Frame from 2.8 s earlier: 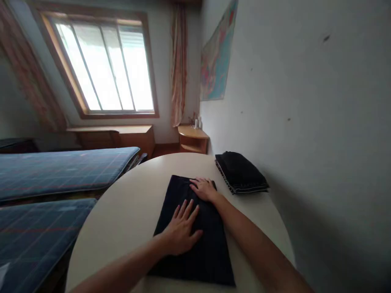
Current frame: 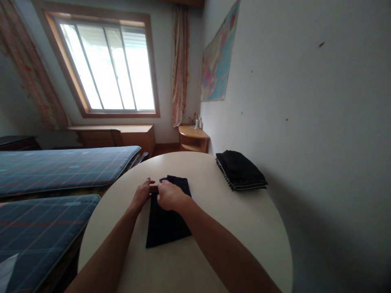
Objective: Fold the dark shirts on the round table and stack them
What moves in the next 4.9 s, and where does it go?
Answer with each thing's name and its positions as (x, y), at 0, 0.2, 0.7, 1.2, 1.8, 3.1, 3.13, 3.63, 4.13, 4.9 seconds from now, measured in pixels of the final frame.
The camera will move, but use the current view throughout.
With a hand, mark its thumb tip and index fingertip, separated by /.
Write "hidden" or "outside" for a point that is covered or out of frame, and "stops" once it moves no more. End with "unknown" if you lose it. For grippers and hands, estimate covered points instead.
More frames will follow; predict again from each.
navy blue shirt: (169, 215) (170, 215) (169, 214) (174, 213) (172, 213) (211, 184) (212, 182) (233, 155) (237, 159) (244, 165)
left hand: (151, 178)/(156, 183) (156, 180)/(156, 182) (161, 186)/(157, 182) (170, 190)/(164, 181) (162, 195)/(157, 185) (184, 201)/(182, 190) (184, 202)/(181, 190) (185, 204)/(182, 189) (185, 204)/(185, 194) (187, 206)/(186, 193)
right hand: (157, 197)/(156, 190) (151, 205)/(152, 196) (169, 192)/(170, 186) (186, 206)/(185, 197) (185, 206)/(186, 193) (213, 172)/(208, 162) (214, 170)/(208, 160) (235, 145)/(231, 137) unknown

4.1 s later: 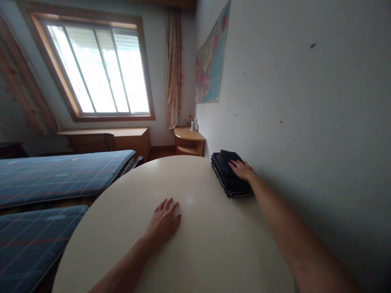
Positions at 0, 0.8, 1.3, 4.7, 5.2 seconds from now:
navy blue shirt: (232, 164) (239, 171) (239, 171) (212, 206) (168, 229)
left hand: (178, 216)/(178, 203) (179, 217)/(180, 202) (179, 218)/(179, 203) (202, 224)/(195, 203) (149, 135)/(154, 132)

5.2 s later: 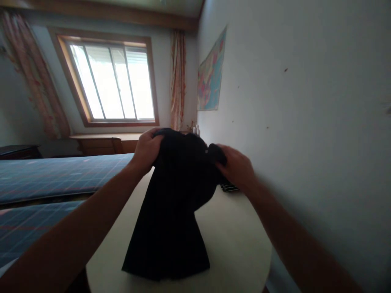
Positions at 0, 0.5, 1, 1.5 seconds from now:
navy blue shirt: (176, 199) (175, 214) (177, 222) (184, 139)
left hand: (166, 134)/(168, 132) (157, 184)/(163, 169) (178, 198)/(181, 200) (171, 118)/(173, 120)
right hand: (214, 159)/(215, 144) (196, 208)/(197, 196) (213, 205)/(208, 210) (199, 165)/(211, 146)

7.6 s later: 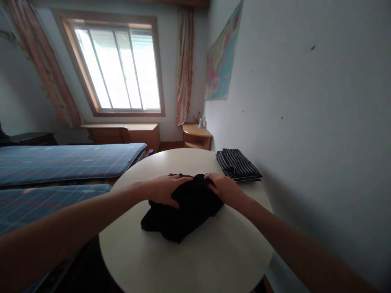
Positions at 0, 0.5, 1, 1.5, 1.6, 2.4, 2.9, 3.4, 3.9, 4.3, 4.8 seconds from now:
black shirt: (186, 205) (175, 171) (174, 164) (185, 209) (186, 209) (185, 195) (181, 187) (188, 196) (182, 210) stops
black shirt with white stripes: (238, 164) (238, 164) (238, 164) (238, 164) (238, 164) (238, 164) (237, 163) (231, 164) (223, 161) (196, 132) (205, 161)
right hand: (208, 184)/(204, 181) (226, 123)/(230, 99) (203, 146)/(201, 117) (208, 219)/(196, 193) (206, 210)/(199, 198) (205, 193)/(192, 183) (228, 168)/(232, 161) (246, 159)/(240, 160) (236, 126)/(231, 122) (220, 171)/(218, 168) (264, 72)/(247, 83)

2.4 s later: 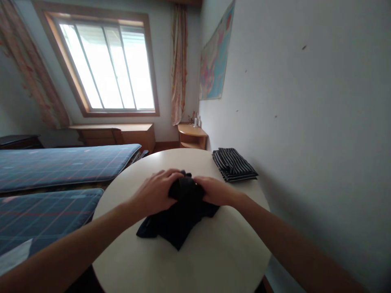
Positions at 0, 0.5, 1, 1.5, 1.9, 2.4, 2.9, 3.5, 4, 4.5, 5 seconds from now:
black shirt: (182, 199) (177, 190) (185, 199) (179, 218) (179, 218) (179, 218) (179, 218) (179, 218) (179, 218) (179, 218) hidden
black shirt with white stripes: (234, 164) (234, 162) (228, 164) (221, 162) (192, 132) (203, 164) (194, 132) (182, 129) (177, 127) (177, 185) (183, 197)
dark gray shirt with white piping: hidden hidden hidden (268, 180) (268, 180) (268, 180) (268, 180) (268, 180) (268, 180) (268, 180) (234, 163)
left hand: (176, 195)/(184, 179) (174, 170)/(178, 161) (188, 186)/(192, 171) (216, 141)/(216, 132) (170, 71)/(169, 73) (195, 133)/(190, 111) (154, 67)/(153, 66) (154, 28)/(154, 55) (155, 43)/(160, 68) (175, 147)/(174, 148) (198, 202)/(200, 183)
right hand: (202, 195)/(189, 185) (224, 168)/(228, 160) (242, 159)/(236, 160) (233, 125)/(227, 121) (217, 171)/(215, 169) (261, 69)/(243, 81) (255, 47)/(233, 53) (205, 137)/(201, 139) (186, 135)/(181, 135) (205, 182)/(202, 173) (229, 170)/(234, 163)

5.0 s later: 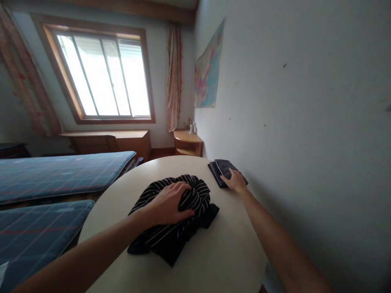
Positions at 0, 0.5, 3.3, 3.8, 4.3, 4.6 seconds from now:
black shirt with white stripes: (174, 210) (176, 210) (159, 247) (159, 247) (161, 239) (159, 249)
dark gray shirt with white piping: (226, 171) (227, 169) (168, 153) hidden (188, 202) (184, 206)
plain black folded garment: hidden (231, 182) (231, 182) (231, 182) (226, 174) (225, 175)
left hand: (191, 213)/(193, 192) (170, 210)/(182, 190) (142, 98)/(143, 111) (180, 181)/(176, 173) (195, 217)/(193, 183) (197, 243)/(199, 199)
right hand: (223, 177)/(228, 170) (238, 168)/(235, 165) (191, 163)/(184, 142) (211, 175)/(208, 170) (226, 182)/(226, 179) (230, 179)/(230, 176)

